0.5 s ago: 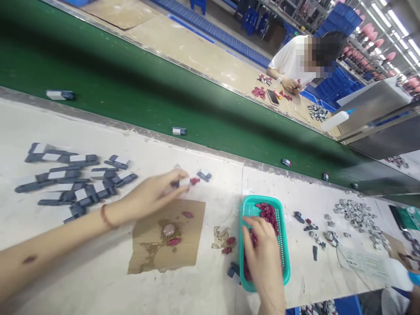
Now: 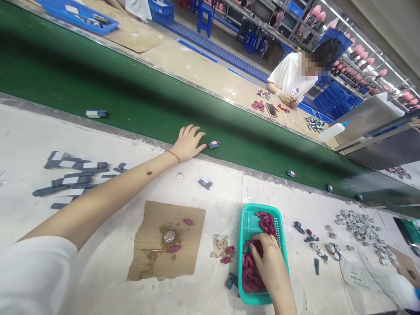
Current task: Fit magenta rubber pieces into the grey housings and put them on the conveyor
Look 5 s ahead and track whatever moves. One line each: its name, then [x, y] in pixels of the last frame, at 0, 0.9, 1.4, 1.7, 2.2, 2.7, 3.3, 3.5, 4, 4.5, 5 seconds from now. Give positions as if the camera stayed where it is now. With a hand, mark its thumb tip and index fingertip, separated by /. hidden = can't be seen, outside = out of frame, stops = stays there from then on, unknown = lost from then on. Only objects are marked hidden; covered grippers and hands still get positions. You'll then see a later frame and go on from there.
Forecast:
grey housing: [156, 151] [142, 193] [128, 205] [132, 205] [143, 210] [144, 220] [146, 223] [156, 227] [199, 168] [224, 153] [224, 153]
grey housing: [96, 114] [96, 114] [96, 114] [96, 114] [96, 114] [96, 114] [96, 114] [96, 114] [96, 114] [205, 149] [172, 194]
magenta rubber piece: hidden [166, 231] [142, 229] [145, 226] [149, 221] [152, 215] [154, 221] [163, 227] [206, 167] [230, 156] [230, 156]
magenta rubber piece: hidden hidden hidden hidden hidden hidden hidden hidden hidden [253, 234] [196, 237]
left hand: [206, 145]/[208, 139] [161, 194]/[165, 191] [152, 215]/[161, 203] [152, 207]/[160, 217] [157, 217]/[166, 214] [159, 227]/[166, 231] [160, 231]/[167, 237] [161, 238]/[171, 239] [202, 169]/[203, 165] [206, 151]/[210, 150] [176, 187]/[179, 191]
right hand: [253, 240]/[250, 244] [188, 233]/[182, 230] [170, 236]/[159, 236] [172, 236]/[161, 239] [169, 235]/[159, 239] [176, 221]/[174, 221] [171, 230]/[167, 229] [170, 236]/[163, 239] [249, 238]/[243, 236] [257, 232]/[252, 227] [196, 234]/[197, 237]

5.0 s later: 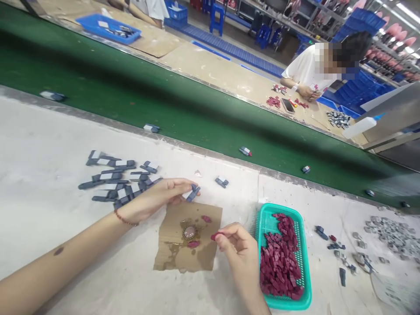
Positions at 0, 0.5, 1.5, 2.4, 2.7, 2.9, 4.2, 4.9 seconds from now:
grey housing: [193, 192] [172, 207] [171, 202] [174, 216] [188, 226] [205, 228] [214, 146] [214, 146]
grey housing: [152, 129] [152, 129] [152, 129] [152, 129] [152, 129] [152, 129] [195, 186] [139, 200]
magenta rubber piece: [215, 236] [175, 223] hidden [180, 213] [196, 223] [213, 229] [221, 147] [221, 147]
left hand: [195, 186]/[198, 190] [181, 208]/[182, 200] [181, 208]/[185, 206] [185, 223]/[191, 222] [184, 232]/[194, 225] [190, 233]/[203, 228] [201, 182]/[205, 180] [174, 207]/[184, 198]
right hand: [216, 234]/[216, 236] [188, 225]/[185, 244] [189, 227]/[185, 241] [194, 213]/[196, 224] [194, 221]/[193, 230] [208, 229]/[204, 232] [207, 227]/[208, 242] [187, 224]/[182, 235]

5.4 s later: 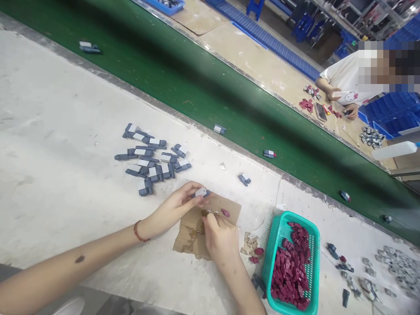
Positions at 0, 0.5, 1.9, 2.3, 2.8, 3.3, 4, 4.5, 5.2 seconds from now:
grey housing: [202, 192] [210, 216] [238, 197] [254, 145] [267, 153] stops
grey housing: [220, 129] [220, 129] [220, 129] [220, 129] [303, 169] [245, 205] [197, 205] [201, 207] [204, 222]
magenta rubber piece: hidden [227, 221] [256, 204] [267, 149] [279, 157] stops
magenta rubber piece: hidden hidden hidden hidden [323, 275] [273, 257] [205, 223] [211, 223] [219, 225]
left hand: [206, 196]/[206, 192] [210, 217]/[215, 216] [223, 194]/[224, 187] [243, 139]/[241, 136] [273, 162]/[277, 157] [229, 191]/[225, 186] [204, 207]/[197, 199] [204, 208]/[209, 205] [205, 221]/[210, 220]
right hand: [209, 219]/[204, 228] [231, 211]/[230, 226] [281, 242]/[271, 244] [281, 257]/[275, 260] [305, 261]/[290, 248] [259, 238]/[249, 236] [210, 221]/[207, 237] [211, 222]/[205, 233] [227, 214]/[227, 228]

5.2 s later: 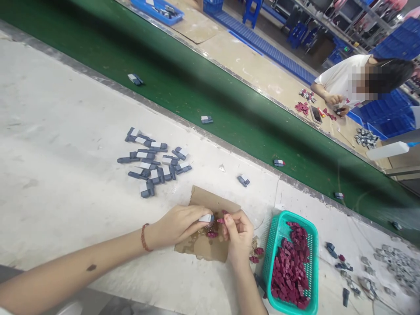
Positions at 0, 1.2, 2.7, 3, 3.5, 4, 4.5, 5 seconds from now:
grey housing: [205, 218] [229, 241] [331, 191] stops
grey housing: [207, 119] [207, 119] [211, 184] [207, 196] [204, 199] [207, 202] [209, 218] [208, 221]
magenta rubber piece: [220, 220] [248, 247] [286, 163] stops
magenta rubber piece: hidden hidden [222, 232] [212, 227] [213, 220] [213, 220] [223, 220] [215, 222]
left hand: [206, 221]/[211, 220] [213, 240]/[214, 244] [218, 180]/[215, 173] [206, 202]/[207, 190] [207, 202]/[208, 199] [205, 206]/[208, 209] [207, 223]/[207, 228] [207, 226]/[205, 231]
right hand: [227, 213]/[228, 227] [229, 237]/[216, 248] [221, 231]/[214, 230] [214, 227]/[204, 225] [215, 227]/[205, 226] [215, 227]/[204, 227] [222, 222]/[220, 222] [215, 224]/[211, 226]

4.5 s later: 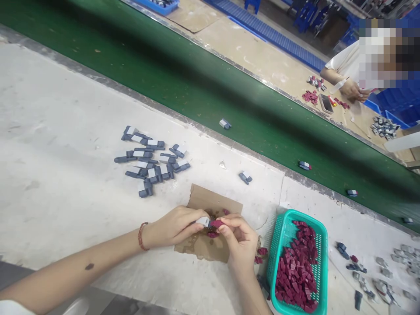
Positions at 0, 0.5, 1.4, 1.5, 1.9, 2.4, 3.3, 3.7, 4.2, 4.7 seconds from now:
grey housing: [203, 221] [202, 224] [248, 138] [254, 138] [256, 144] stops
grey housing: [225, 124] [225, 124] [225, 124] [225, 124] [275, 149] [235, 182] [176, 192] [175, 192] [180, 199] [185, 210]
magenta rubber piece: [217, 224] [209, 225] [245, 137] [249, 136] [253, 140] [260, 149] stops
magenta rubber piece: hidden hidden hidden hidden [309, 257] [236, 243] hidden hidden hidden [204, 216]
left hand: [205, 225]/[206, 229] [205, 227]/[204, 232] [237, 136]/[237, 131] [243, 138]/[245, 132] [262, 147]/[265, 148] [227, 178]/[225, 176] [199, 205]/[203, 192] [198, 202]/[203, 192] [199, 208]/[209, 200] [199, 216]/[211, 212]
right hand: [220, 223]/[218, 223] [214, 226]/[209, 228] [299, 250]/[290, 248] [299, 249]/[289, 247] [308, 255]/[300, 250] [231, 233]/[232, 240] [208, 215]/[207, 228] [208, 216]/[206, 230] [207, 214]/[207, 227] [217, 206]/[224, 223]

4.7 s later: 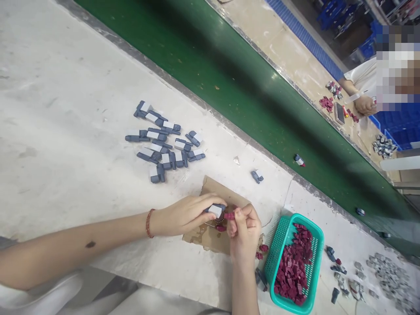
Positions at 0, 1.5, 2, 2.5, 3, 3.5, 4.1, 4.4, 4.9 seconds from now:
grey housing: [215, 210] [282, 149] [273, 137] [279, 142] stops
grey housing: [257, 176] [257, 176] [257, 176] [257, 176] [257, 176] [257, 176] [257, 176] [257, 181] [245, 187]
magenta rubber piece: [229, 216] hidden [280, 142] [286, 147] stops
white squeeze bottle with blue nozzle: hidden hidden hidden hidden [238, 270] [238, 268] [263, 303] outside outside
left hand: [216, 213]/[226, 209] [274, 144]/[262, 146] [259, 142]/[259, 133] [182, 146]/[187, 141] [161, 149]/[171, 146] [162, 152]/[171, 150] [200, 173]/[206, 173] [255, 188]/[264, 183] [261, 191]/[259, 188]

